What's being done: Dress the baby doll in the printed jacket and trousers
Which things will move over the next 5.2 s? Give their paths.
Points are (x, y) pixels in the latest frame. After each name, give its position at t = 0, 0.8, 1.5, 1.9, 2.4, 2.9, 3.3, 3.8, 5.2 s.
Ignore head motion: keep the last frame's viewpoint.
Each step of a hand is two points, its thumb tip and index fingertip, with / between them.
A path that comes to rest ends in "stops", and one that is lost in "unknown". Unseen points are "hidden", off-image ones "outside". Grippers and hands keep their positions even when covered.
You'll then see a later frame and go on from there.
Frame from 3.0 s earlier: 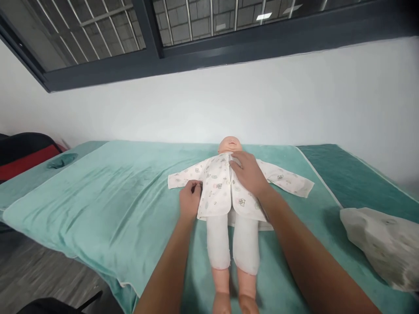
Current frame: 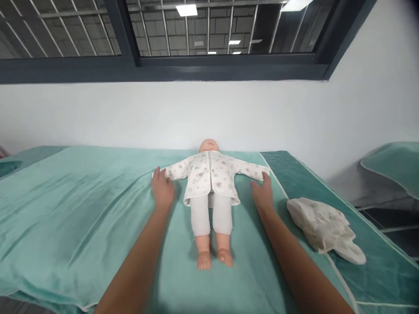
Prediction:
white printed baby jacket: (211, 174) (212, 175) (212, 175) (212, 176) (212, 174) (213, 177) (213, 178) (213, 179) (208, 184)
white printed baby trousers: (322, 227) (322, 227) (322, 227) (322, 227) (322, 227) (322, 227) (322, 227) (322, 227) (308, 223)
left hand: (168, 179)/(167, 170) (178, 206)/(178, 197) (187, 216)/(193, 208) (183, 210)/(190, 201) (188, 205)/(189, 205) (185, 202)/(186, 206) (186, 202)/(185, 208) (178, 193)/(179, 201) (170, 206)/(172, 198)
right hand: (252, 181)/(261, 172) (314, 245)/(319, 240) (233, 209)/(230, 203) (234, 205)/(233, 200) (240, 200)/(240, 195) (253, 204)/(251, 194) (250, 206)/(246, 192) (244, 193)/(244, 206) (305, 231)/(308, 235)

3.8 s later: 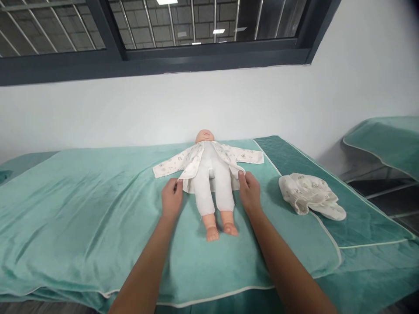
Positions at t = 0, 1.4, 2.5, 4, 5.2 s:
white printed baby trousers: (309, 194) (300, 193) (179, 278) (188, 272) (210, 255)
left hand: (181, 181)/(183, 188) (174, 193)/(176, 186) (146, 187)/(162, 174) (172, 225)/(188, 215) (209, 217)/(205, 219)
right hand: (241, 173)/(242, 185) (296, 198)/(299, 202) (167, 197)/(171, 189) (223, 156)/(219, 175) (208, 214)/(203, 203)

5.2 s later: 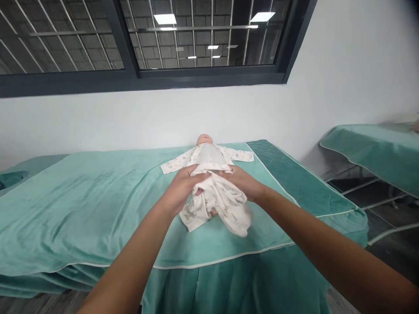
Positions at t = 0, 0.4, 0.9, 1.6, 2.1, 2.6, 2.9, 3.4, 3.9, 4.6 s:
white printed baby trousers: (216, 201) (209, 202) (213, 200) (221, 200) (221, 199) (225, 199) (226, 210) (223, 216) (226, 204) (215, 183)
left hand: (215, 177)/(213, 181) (209, 167)/(209, 169) (214, 171)/(216, 169) (223, 179)/(226, 180) (222, 171)/(225, 169) (235, 175)/(233, 176) (234, 196)/(231, 198) (232, 198)/(231, 202) (229, 198)/(229, 194) (217, 167)/(218, 166)
right hand: (214, 179)/(209, 177) (212, 175)/(207, 183) (216, 169)/(211, 171) (224, 173)/(217, 173) (227, 179)/(218, 178) (230, 181)/(223, 180) (234, 193)/(227, 193) (230, 197)/(225, 199) (233, 183)/(231, 183) (228, 164)/(232, 167)

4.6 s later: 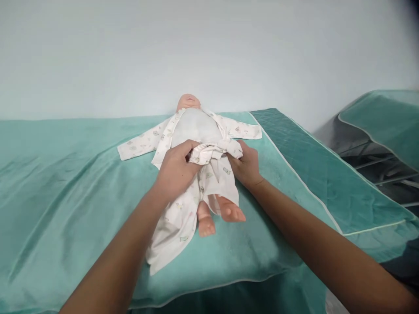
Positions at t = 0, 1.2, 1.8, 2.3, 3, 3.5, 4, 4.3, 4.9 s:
left hand: (204, 159)/(205, 155) (196, 161)/(191, 164) (189, 160)/(184, 162) (190, 162)/(188, 160) (192, 159)/(186, 166) (196, 167)/(196, 167) (197, 167)/(195, 166) (197, 168)/(197, 167) (197, 165)/(196, 161)
right hand: (223, 151)/(230, 155) (206, 149)/(212, 146) (203, 158)/(203, 154) (197, 168)/(195, 166) (200, 180)/(197, 175) (197, 172)/(190, 165) (201, 159)/(201, 153) (196, 159)/(192, 154) (197, 162)/(192, 155)

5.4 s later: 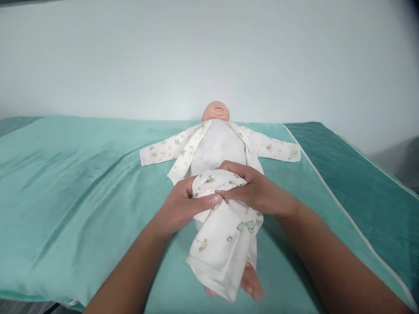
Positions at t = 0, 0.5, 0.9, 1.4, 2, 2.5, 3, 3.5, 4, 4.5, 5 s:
white printed baby trousers: (225, 227) (239, 249) (240, 261) (234, 271) (227, 266) (229, 263) (220, 245) (221, 251) (213, 252) (211, 235) (216, 233)
left hand: (223, 198)/(217, 199) (252, 258)/(236, 263) outside/(252, 306) outside (200, 288)/(193, 279) (201, 272)/(199, 274) (186, 198)/(184, 197) (196, 254)/(191, 273) (190, 229)/(189, 242) (181, 203)/(183, 210) (187, 240)/(186, 245)
right hand: (217, 198)/(217, 187) (232, 224)/(224, 220) (231, 229)/(222, 229) (232, 236)/(228, 235) (229, 244)/(231, 239) (228, 250)/(235, 238) (227, 259)/(219, 233) (221, 235)/(218, 221) (233, 250)/(227, 228) (230, 226)/(232, 219) (229, 202)/(230, 201)

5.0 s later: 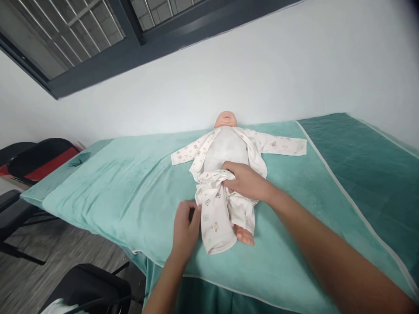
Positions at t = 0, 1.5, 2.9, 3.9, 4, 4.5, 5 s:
left hand: (200, 206)/(200, 211) (201, 202)/(200, 198) (186, 148)/(187, 150) (195, 151)/(202, 148) (197, 151)/(204, 147) (194, 149)/(194, 146) (203, 184)/(208, 181)
right hand: (227, 182)/(227, 181) (223, 184)/(225, 184) (261, 140)/(265, 151) (248, 166)/(250, 173) (248, 170)/(252, 175) (253, 169)/(250, 175) (245, 176)/(247, 182)

